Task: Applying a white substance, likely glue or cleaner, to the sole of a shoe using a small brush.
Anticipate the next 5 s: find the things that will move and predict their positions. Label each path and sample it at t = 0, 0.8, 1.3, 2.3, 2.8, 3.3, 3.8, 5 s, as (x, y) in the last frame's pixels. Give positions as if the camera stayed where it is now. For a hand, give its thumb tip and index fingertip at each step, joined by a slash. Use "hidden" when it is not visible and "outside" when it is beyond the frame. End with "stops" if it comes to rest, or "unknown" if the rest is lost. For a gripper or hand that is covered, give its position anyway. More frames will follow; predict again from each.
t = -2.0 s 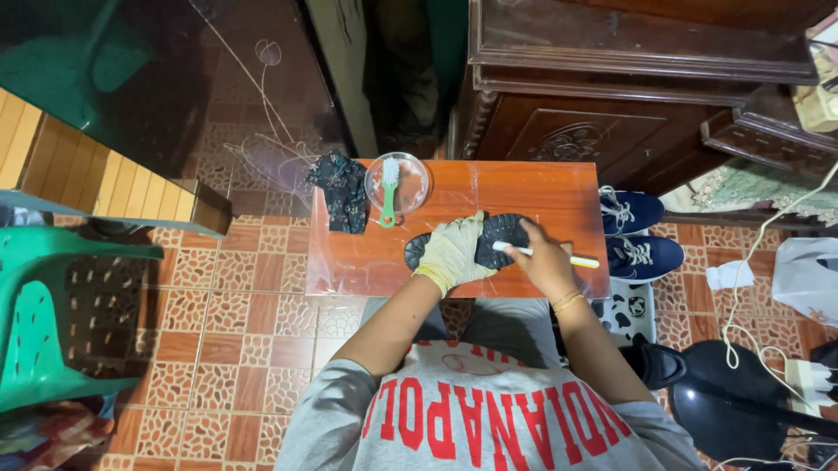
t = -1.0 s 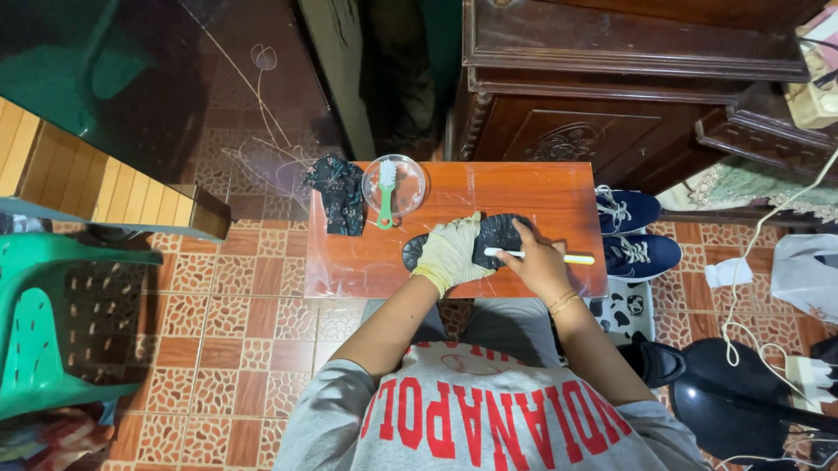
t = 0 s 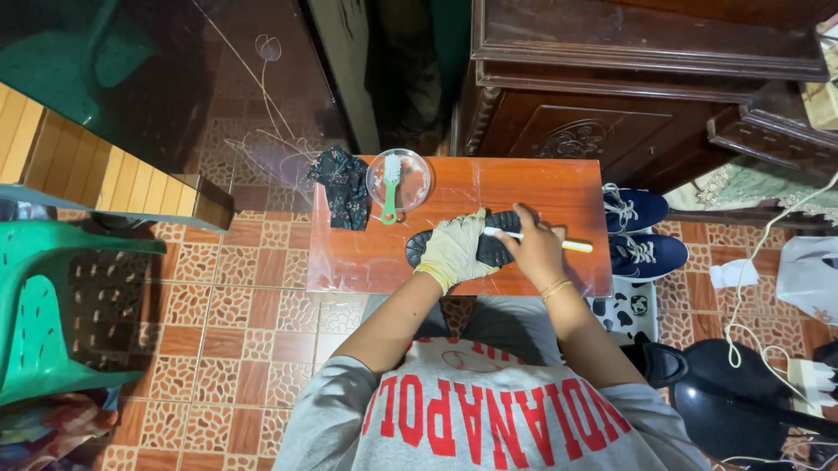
white and yellow toothbrush: (537, 239) (534, 238) (529, 245) (535, 227) (524, 232) (531, 259) (548, 257) (539, 272)
left hand: (489, 259)/(482, 227) (485, 265)/(483, 217) (471, 267)/(465, 219) (470, 267)/(465, 224) (469, 267)/(465, 228) (472, 271)/(466, 220) stops
right hand: (497, 235)/(515, 206) (495, 234)/(504, 212) (489, 242)/(505, 215) (496, 224)/(510, 198) (480, 234)/(493, 207) (488, 262)/(503, 224) (509, 254)/(527, 219) (499, 273)/(513, 237)

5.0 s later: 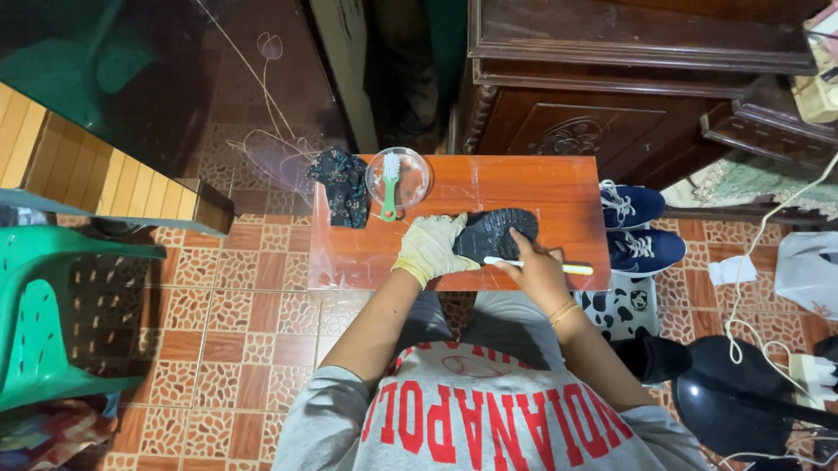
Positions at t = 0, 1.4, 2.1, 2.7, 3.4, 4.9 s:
white and yellow toothbrush: (538, 266) (528, 232) (520, 222) (492, 257) (489, 265) (471, 251)
left hand: (473, 266)/(465, 215) (472, 269)/(463, 216) (450, 266)/(440, 224) (449, 257)/(440, 230) (448, 266)/(440, 232) (448, 269)/(429, 222)
right hand: (499, 267)/(512, 231) (487, 235)/(501, 196) (477, 224)/(483, 203) (481, 255)/(459, 228) (469, 266)/(444, 243) (455, 249)/(424, 232)

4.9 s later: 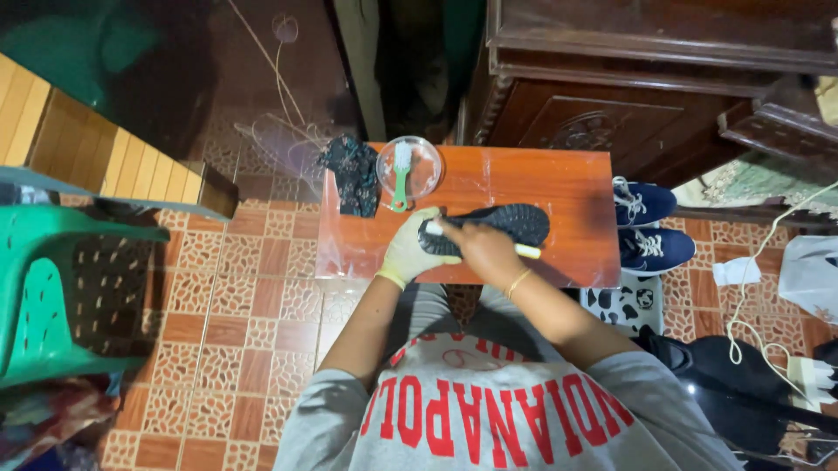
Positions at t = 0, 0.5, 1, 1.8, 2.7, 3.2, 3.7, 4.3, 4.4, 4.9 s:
white and yellow toothbrush: (483, 241) (475, 239) (467, 253) (490, 239) (469, 245) (477, 240) (497, 248) (515, 251) stops
right hand: (466, 239)/(436, 220) (455, 241)/(430, 225) (448, 254)/(422, 240) (471, 234)/(448, 212) (448, 245)/(429, 234) (457, 236)/(433, 222) (476, 246)/(451, 226) (490, 242)/(478, 220) (496, 245)/(482, 220) (506, 253)/(498, 239)

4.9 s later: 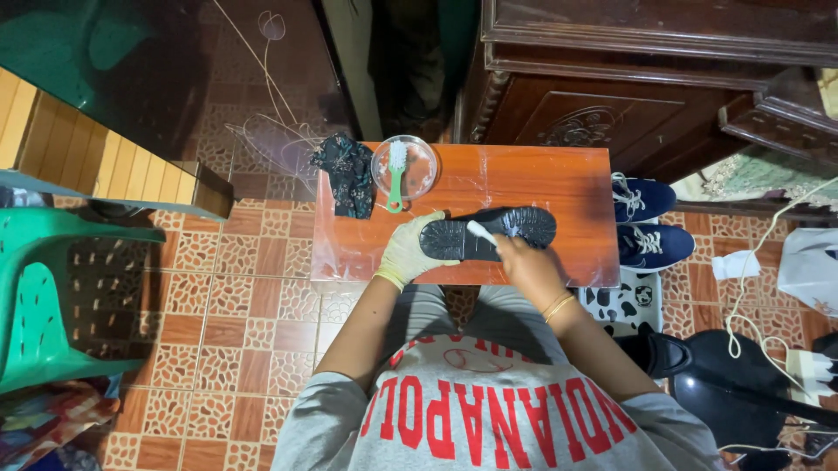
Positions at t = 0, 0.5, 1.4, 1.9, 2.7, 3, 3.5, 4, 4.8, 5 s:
white and yellow toothbrush: (513, 256) (502, 275) (536, 242) (511, 255) (529, 250) (531, 250) (559, 240) (549, 243) (560, 244) (569, 238)
right hand: (502, 254)/(494, 240) (489, 271)/(487, 264) (527, 236)/(530, 234) (501, 255)/(503, 251) (520, 252)/(523, 251) (521, 250)/(525, 248) (553, 234)/(553, 233) (543, 238)/(543, 239) (551, 238)/(550, 234) (562, 228)/(560, 227)

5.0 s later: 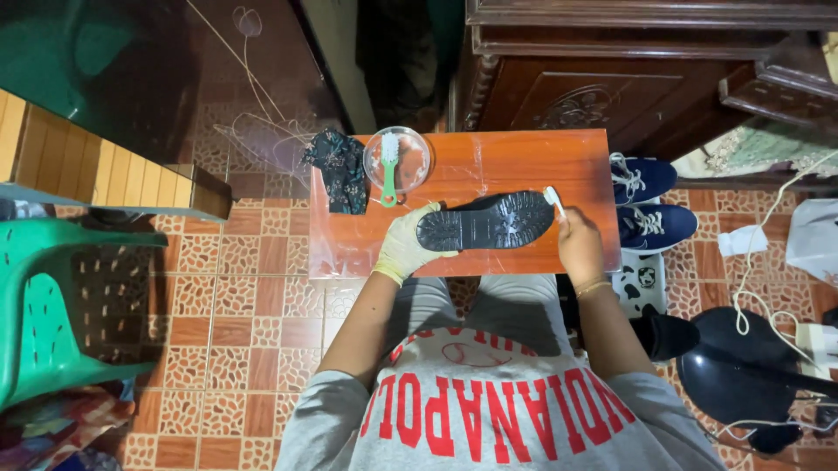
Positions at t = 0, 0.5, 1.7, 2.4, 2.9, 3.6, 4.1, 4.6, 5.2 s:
white and yellow toothbrush: (568, 226) (563, 232) (565, 237) (567, 238) (547, 251) (546, 251) (559, 246) stops
right hand: (560, 217)/(559, 215) (555, 227)/(552, 225) (556, 232)/(553, 228) (559, 233)/(556, 232) (537, 247)/(534, 245) (535, 246)/(532, 244) (552, 242)/(547, 240) (537, 243)/(536, 242) (542, 236)/(541, 234)

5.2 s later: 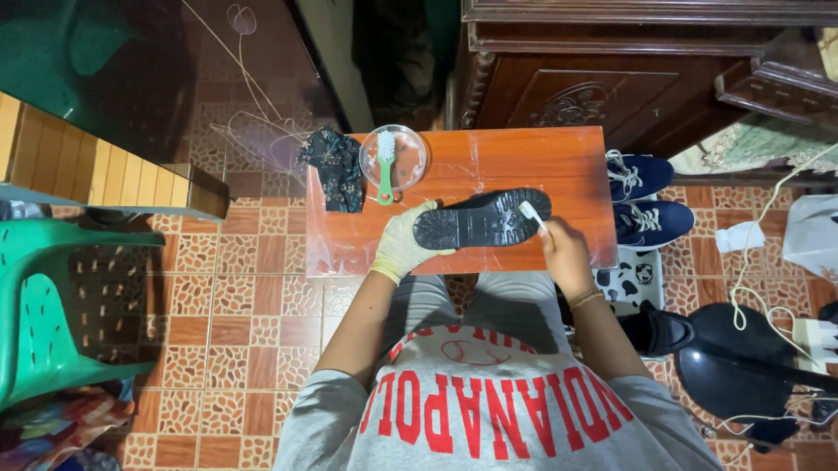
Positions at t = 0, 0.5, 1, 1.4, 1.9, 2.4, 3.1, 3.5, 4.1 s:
white and yellow toothbrush: (551, 237) (539, 245) (545, 242) (550, 240) (529, 240) (517, 252) (508, 254) (506, 246) (506, 229)
right hand: (539, 230)/(538, 228) (528, 242)/(526, 238) (531, 239)/(529, 235) (540, 236)/(539, 232) (521, 238)/(519, 232) (508, 249)/(507, 247) (497, 254)/(499, 251) (500, 249)/(498, 245) (496, 230)/(496, 227)

